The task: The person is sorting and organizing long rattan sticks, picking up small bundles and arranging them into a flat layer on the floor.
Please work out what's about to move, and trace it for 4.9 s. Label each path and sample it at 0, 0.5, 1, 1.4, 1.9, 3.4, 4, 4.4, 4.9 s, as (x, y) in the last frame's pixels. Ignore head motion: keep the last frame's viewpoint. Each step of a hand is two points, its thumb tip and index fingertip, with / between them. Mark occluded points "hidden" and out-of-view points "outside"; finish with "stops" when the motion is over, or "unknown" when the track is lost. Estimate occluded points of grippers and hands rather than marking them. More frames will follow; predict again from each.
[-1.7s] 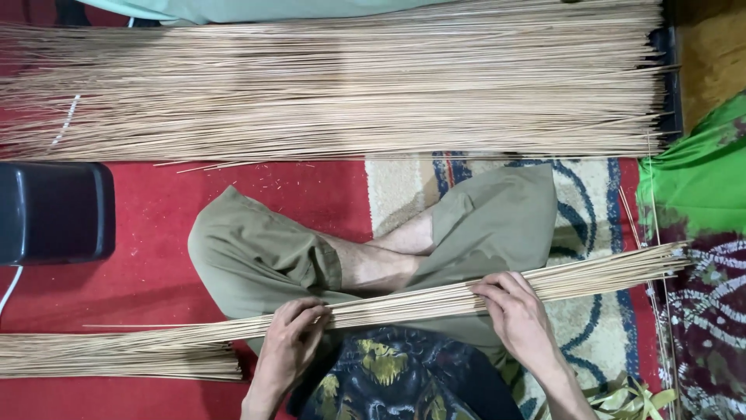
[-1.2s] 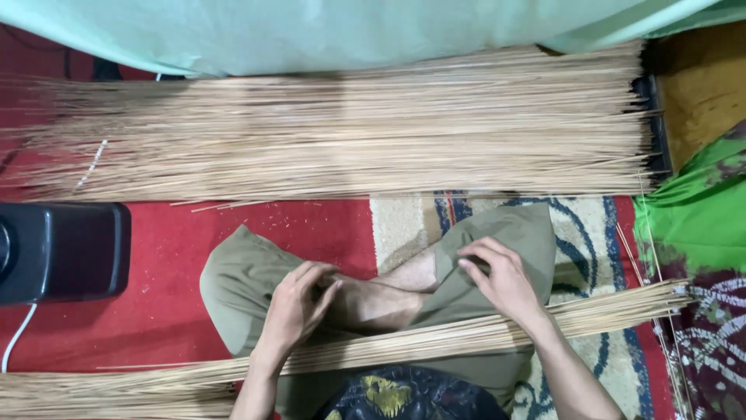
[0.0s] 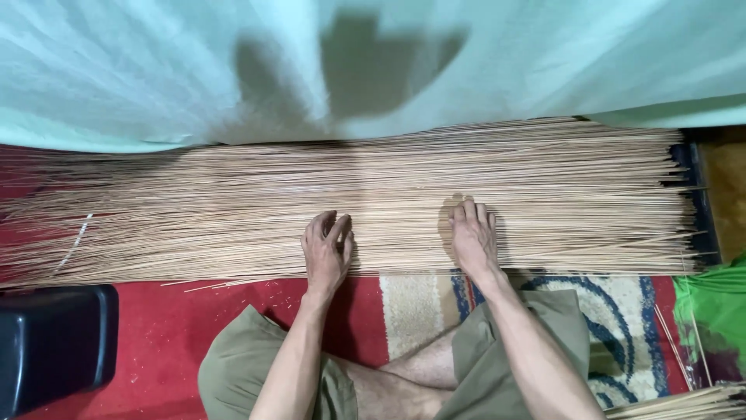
bundle of rattan sticks: (664, 408) (664, 408) (664, 408) (664, 408) outside outside outside outside outside
thin rattan stick: hidden hidden (377, 316) outside hidden hidden hidden hidden hidden
thin rattan stick: hidden hidden hidden hidden hidden hidden (361, 271) (388, 412) hidden
left hand: (350, 233)/(350, 218) (350, 234)/(347, 220) (349, 327)/(348, 319) outside outside (344, 216)/(343, 205) (348, 274)/(349, 269) outside/(351, 419) outside
right hand: (453, 221)/(453, 222) (450, 219)/(451, 218) (488, 297)/(480, 284) outside/(487, 417) outside (460, 211)/(458, 209) (482, 256)/(479, 252) (501, 390)/(498, 380) outside

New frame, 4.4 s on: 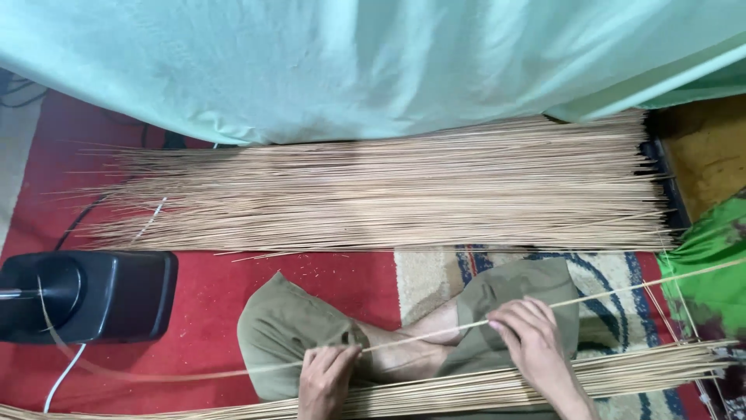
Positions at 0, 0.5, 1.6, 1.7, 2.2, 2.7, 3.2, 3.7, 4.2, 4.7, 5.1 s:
bundle of rattan sticks: (420, 394) (422, 397) (423, 397) (423, 397) (423, 397) (423, 397) (423, 397) (423, 397) (426, 409) (521, 383) (521, 383)
thin rattan stick: hidden hidden hidden hidden hidden hidden (401, 238) (422, 366) hidden hidden hidden
left hand: (357, 358)/(358, 347) (368, 398)/(366, 388) (363, 242)/(358, 224) (360, 240)/(348, 221) (353, 217)/(344, 220) (361, 218)/(354, 214) (351, 246)/(351, 242) (353, 381)/(352, 371) (370, 393)/(359, 393) (363, 257)/(355, 252) (374, 227)/(363, 211)
right hand: (491, 327)/(488, 320) (496, 382)/(494, 377) (465, 228)/(463, 226) (463, 221)/(462, 216) (459, 210)/(461, 206) (457, 209)/(458, 208) (466, 232)/(464, 228) (502, 361)/(499, 359) (493, 388)/(496, 386) (462, 257)/(458, 253) (457, 212)/(455, 210)

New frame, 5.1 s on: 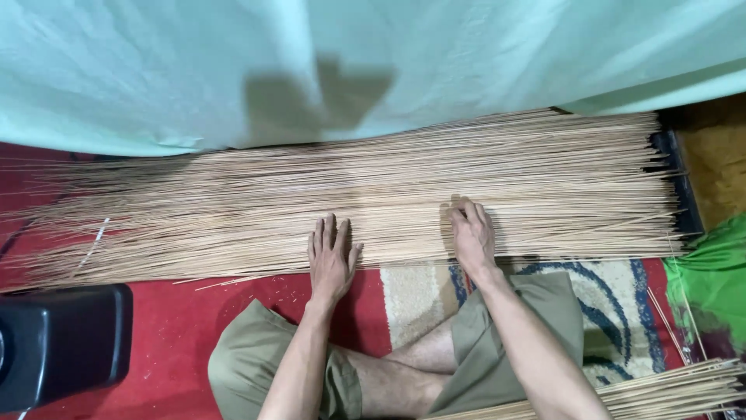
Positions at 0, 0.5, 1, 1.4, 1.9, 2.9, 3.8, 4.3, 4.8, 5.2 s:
bundle of rattan sticks: (525, 408) (525, 408) (525, 408) (525, 408) outside outside stops
thin rattan stick: hidden hidden (355, 280) (369, 403) outside hidden hidden hidden hidden hidden
left hand: (360, 242)/(347, 222) (351, 236)/(346, 228) (348, 283)/(346, 281) (342, 415)/(340, 408) outside outside outside/(352, 394) (407, 377)/(401, 365) (405, 363)/(405, 361) (388, 321)/(390, 312)
right hand: (451, 219)/(448, 217) (452, 217)/(451, 218) (475, 264)/(468, 262) (501, 383)/(487, 374) outside outside/(466, 406) (459, 399)/(455, 386) (441, 366)/(445, 369) (430, 362)/(438, 358) (416, 296)/(415, 294)

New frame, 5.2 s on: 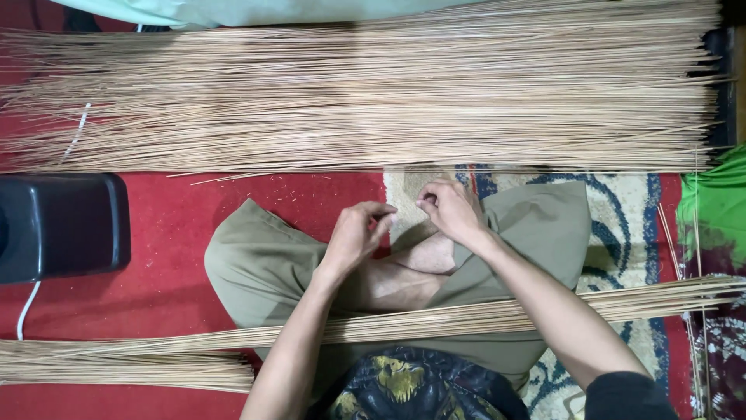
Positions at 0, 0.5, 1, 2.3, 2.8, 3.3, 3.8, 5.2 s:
thin rattan stick: hidden hidden hidden hidden hidden (371, 193) (390, 314) hidden
left hand: (393, 221)/(395, 213) (391, 238)/(394, 243) (377, 220)/(370, 210) (332, 114)/(332, 96) (333, 113)/(333, 107) (332, 204)/(333, 198) (309, 342)/(317, 317) (329, 297)/(323, 284)
right hand: (421, 204)/(421, 203) (428, 203)/(426, 193) (429, 204)/(430, 200) (491, 105)/(492, 104) (500, 97)/(498, 94) (522, 180)/(513, 176) (517, 302)/(505, 288) (498, 293)/(499, 280)

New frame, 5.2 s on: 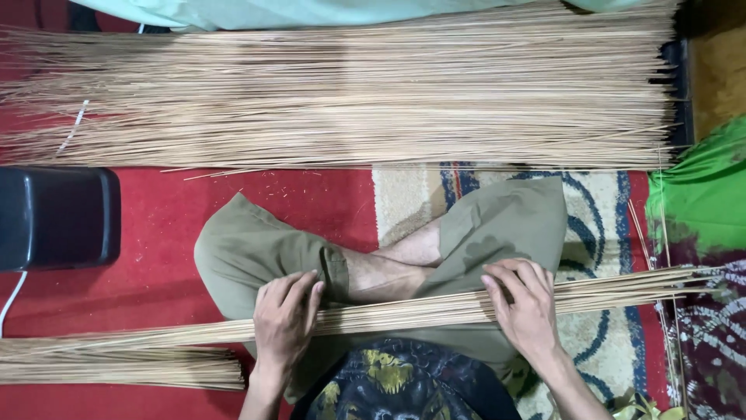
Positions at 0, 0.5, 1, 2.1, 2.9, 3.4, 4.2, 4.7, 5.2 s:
bundle of rattan sticks: (399, 314) (399, 314) (399, 314) (399, 314) (398, 319) (642, 276) stops
left hand: (319, 284)/(313, 272) (343, 164)/(340, 157) (333, 136)/(326, 118) (303, 266)/(304, 258) (303, 325)/(297, 318) (340, 208)/(335, 209) (351, 142)/(351, 130) (344, 135)/(346, 127) (325, 256)/(330, 237)
right hand: (486, 281)/(486, 269) (457, 161)/(460, 152) (462, 124)/(460, 123) (493, 237)/(483, 223) (486, 314)/(487, 303) (465, 215)/(461, 212) (452, 131)/(453, 129) (459, 132)/(458, 132) (482, 228)/(472, 216)

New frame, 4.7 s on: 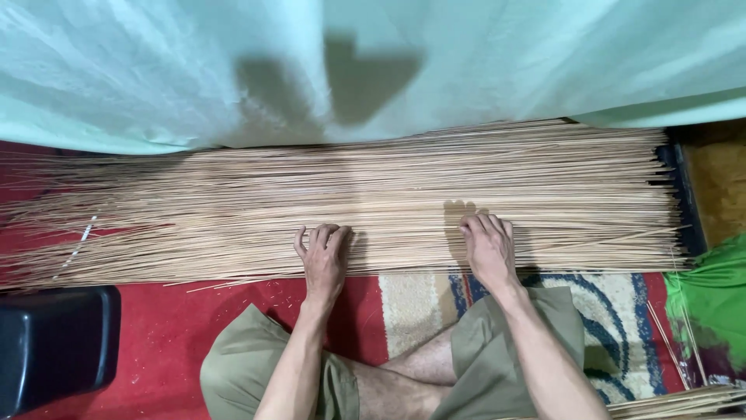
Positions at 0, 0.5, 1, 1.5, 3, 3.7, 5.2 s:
bundle of rattan sticks: (664, 406) (664, 406) outside outside outside stops
thin rattan stick: hidden (360, 363) outside hidden hidden hidden hidden
left hand: (350, 235)/(352, 229) (333, 380)/(338, 364) outside outside/(353, 417) (356, 254)/(352, 245) (350, 275)/(351, 271) outside
right hand: (462, 229)/(461, 228) (493, 341)/(483, 329) outside outside/(469, 411) (462, 244)/(463, 242) (476, 257)/(468, 253) outside/(520, 396)

